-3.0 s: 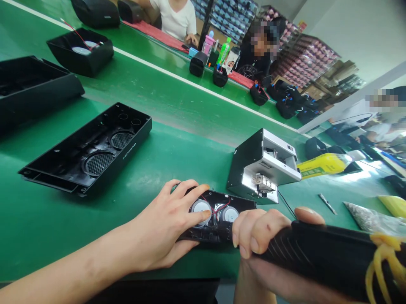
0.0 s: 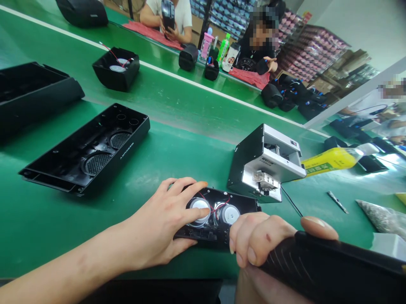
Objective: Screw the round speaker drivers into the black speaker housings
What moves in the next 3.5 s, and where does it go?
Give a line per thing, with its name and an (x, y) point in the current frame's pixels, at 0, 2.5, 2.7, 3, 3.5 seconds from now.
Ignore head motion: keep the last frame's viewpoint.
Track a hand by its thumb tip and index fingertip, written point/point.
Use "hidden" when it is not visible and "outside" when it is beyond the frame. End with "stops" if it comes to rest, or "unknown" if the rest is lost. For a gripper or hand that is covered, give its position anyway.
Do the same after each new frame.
black electric screwdriver with yellow rubber bands: (308, 264) outside outside hidden hidden
right hand: (299, 234)/(271, 257) outside/(394, 140) unknown

